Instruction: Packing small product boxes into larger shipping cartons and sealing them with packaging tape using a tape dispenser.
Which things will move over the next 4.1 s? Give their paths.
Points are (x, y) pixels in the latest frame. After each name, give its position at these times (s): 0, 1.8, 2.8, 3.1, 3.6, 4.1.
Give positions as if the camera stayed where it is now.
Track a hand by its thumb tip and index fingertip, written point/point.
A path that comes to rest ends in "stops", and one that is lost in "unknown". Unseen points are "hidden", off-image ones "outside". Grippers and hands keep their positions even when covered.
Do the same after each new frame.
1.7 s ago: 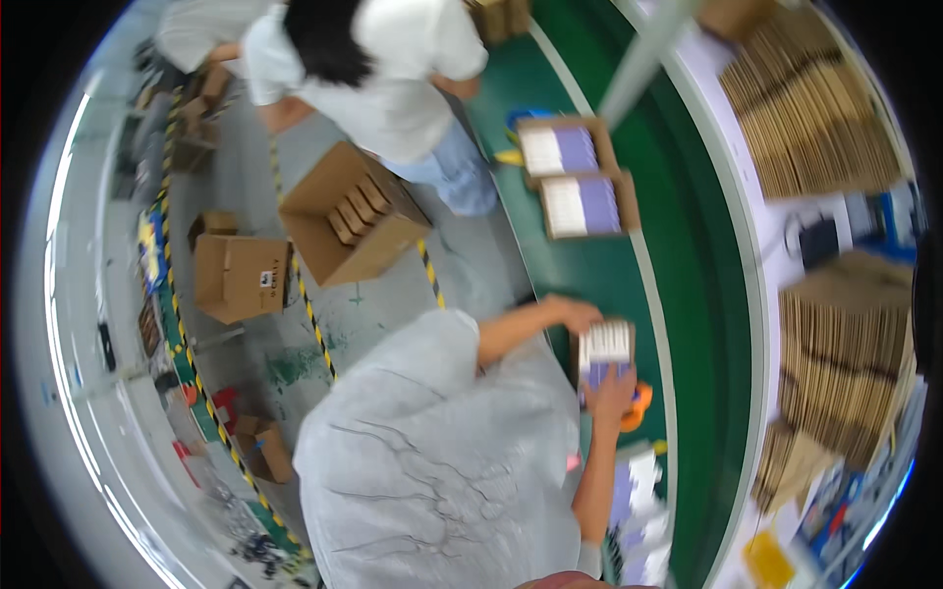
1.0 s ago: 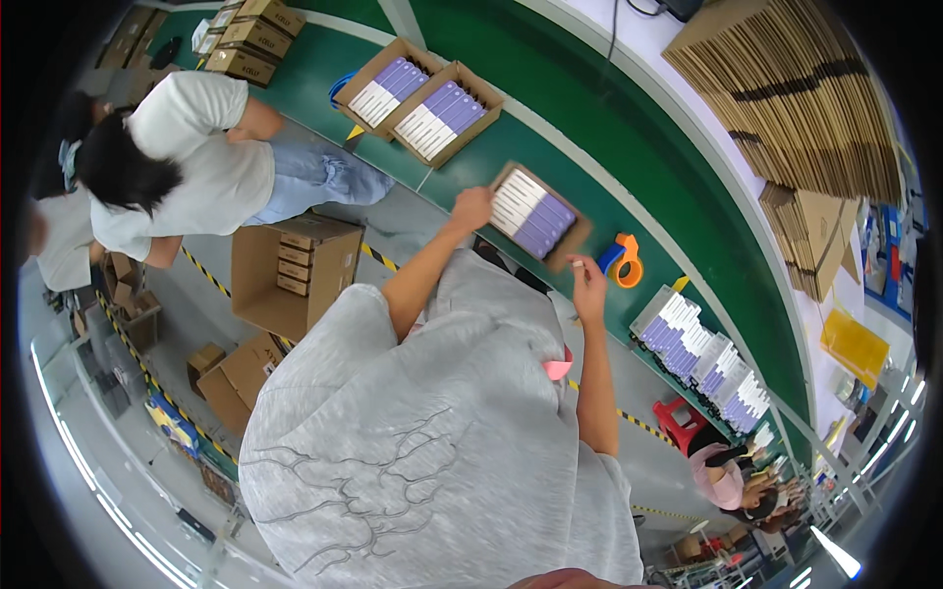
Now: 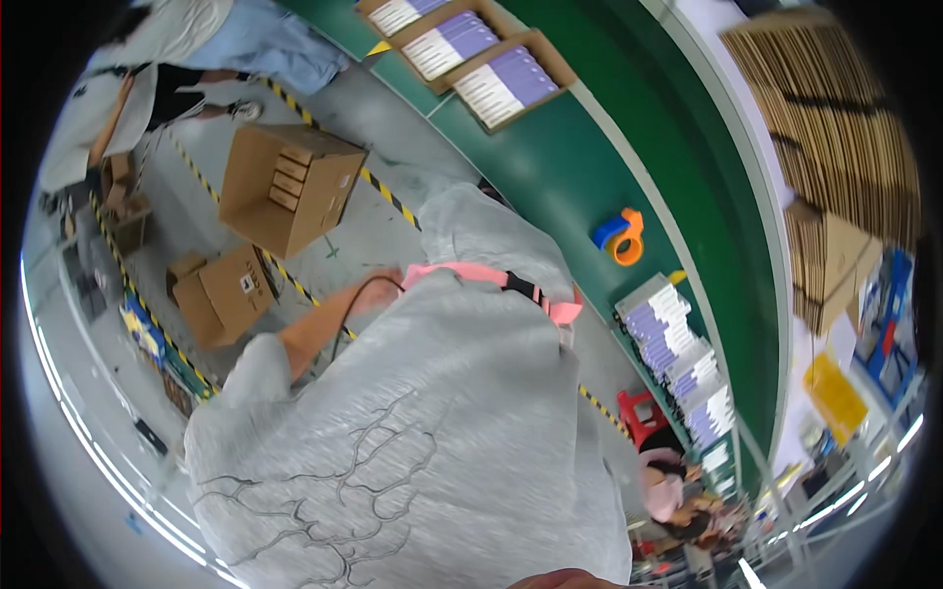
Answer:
empty brown cardboard carton: (847, 265) (850, 289) (821, 314) (696, 235) (607, 197) (603, 201)
left hand: (391, 253)/(394, 262) (509, 186)/(513, 178) (614, 226)/(628, 219) (596, 263)/(631, 230) (578, 234)/(586, 211) (580, 229)/(574, 219)
right hand: (560, 327)/(561, 319) (822, 315)/(828, 311) (696, 362)/(714, 362) (591, 289)/(602, 283) (634, 218)/(629, 212) (649, 208)/(650, 202)

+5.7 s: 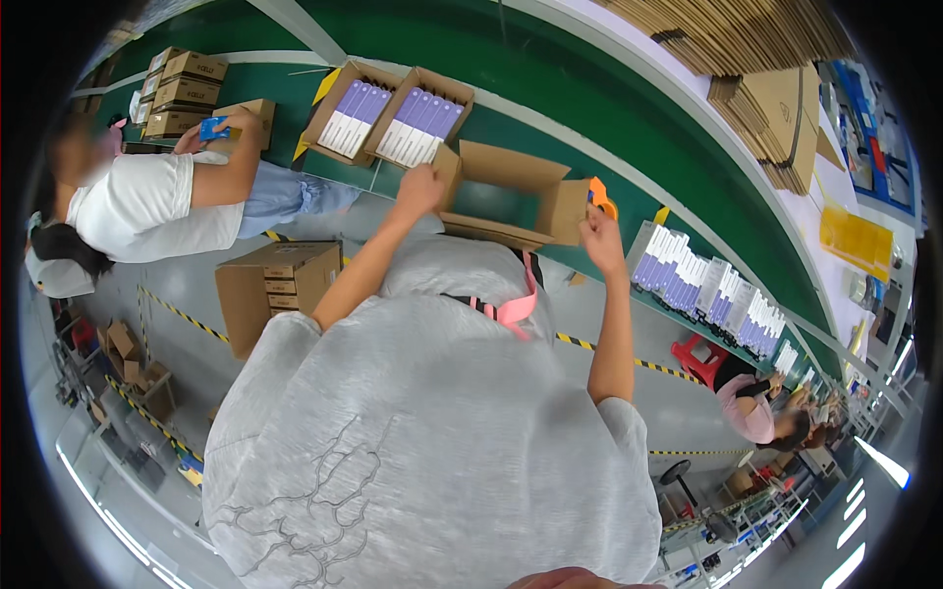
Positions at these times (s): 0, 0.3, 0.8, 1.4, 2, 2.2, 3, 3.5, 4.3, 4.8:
empty brown cardboard carton: (504, 199) (511, 196) (512, 195) (530, 200) (520, 205) stops
orange and blue tape dispenser: (600, 200) (600, 200) (600, 200) (600, 200) (600, 200) (586, 206) (554, 217) (546, 217) stops
left hand: (443, 175)/(438, 180) (474, 187)/(469, 154) (498, 223)/(484, 199) (518, 192)/(503, 169) (503, 184)/(495, 170) (504, 187)/(491, 172) (508, 192)/(493, 172) (523, 201)/(524, 201) (488, 173)/(485, 172) (496, 175)/(488, 198)
right hand: (581, 216)/(575, 205) (523, 230)/(549, 208) (518, 243)/(525, 230) (558, 193)/(566, 169) (585, 214)/(590, 212) (577, 226)/(592, 222) (550, 236)/(555, 246) (545, 233)/(554, 241) (545, 216)/(563, 239) (544, 216)/(562, 239)

